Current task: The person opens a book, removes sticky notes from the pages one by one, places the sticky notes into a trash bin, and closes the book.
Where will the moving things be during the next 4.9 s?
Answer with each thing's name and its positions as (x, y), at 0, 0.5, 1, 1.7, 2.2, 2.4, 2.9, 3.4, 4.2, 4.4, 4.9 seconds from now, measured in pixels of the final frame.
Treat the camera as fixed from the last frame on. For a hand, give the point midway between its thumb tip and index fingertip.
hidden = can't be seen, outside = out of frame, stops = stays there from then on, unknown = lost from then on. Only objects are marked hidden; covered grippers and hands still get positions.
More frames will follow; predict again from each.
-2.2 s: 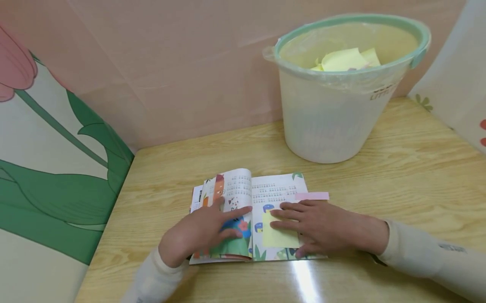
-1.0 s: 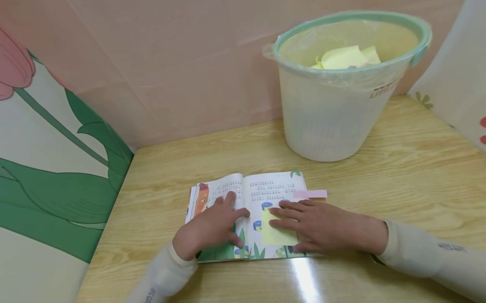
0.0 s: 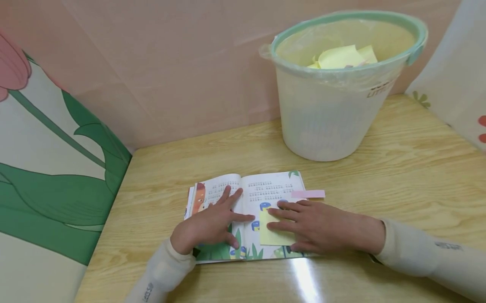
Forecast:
yellow square sticky note: (277, 228) (277, 228) (273, 223) (273, 215) (275, 211) (276, 209) (278, 202) (284, 189) (279, 175) (279, 171) (288, 157)
right hand: (290, 237) (290, 235) (295, 231) (299, 218) (299, 209) (299, 207) (303, 199) (309, 189) (308, 182) (309, 176) (323, 160)

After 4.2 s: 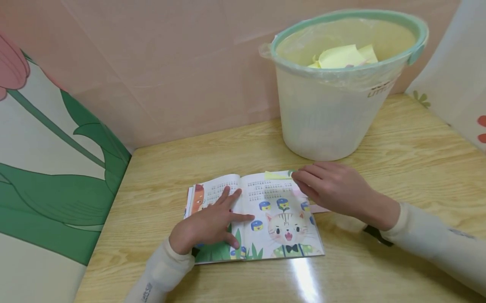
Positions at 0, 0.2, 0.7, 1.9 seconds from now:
yellow square sticky note: (279, 175) (279, 171) (287, 157) hidden
right hand: (308, 182) (309, 176) (323, 160) unknown

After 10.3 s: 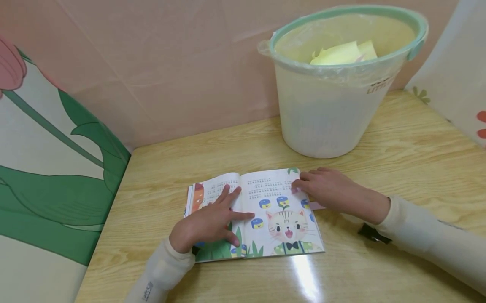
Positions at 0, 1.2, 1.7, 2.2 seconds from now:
pink sticky tab: (298, 189) (299, 183) (296, 176) hidden
right hand: (315, 194) (318, 182) (315, 175) unknown

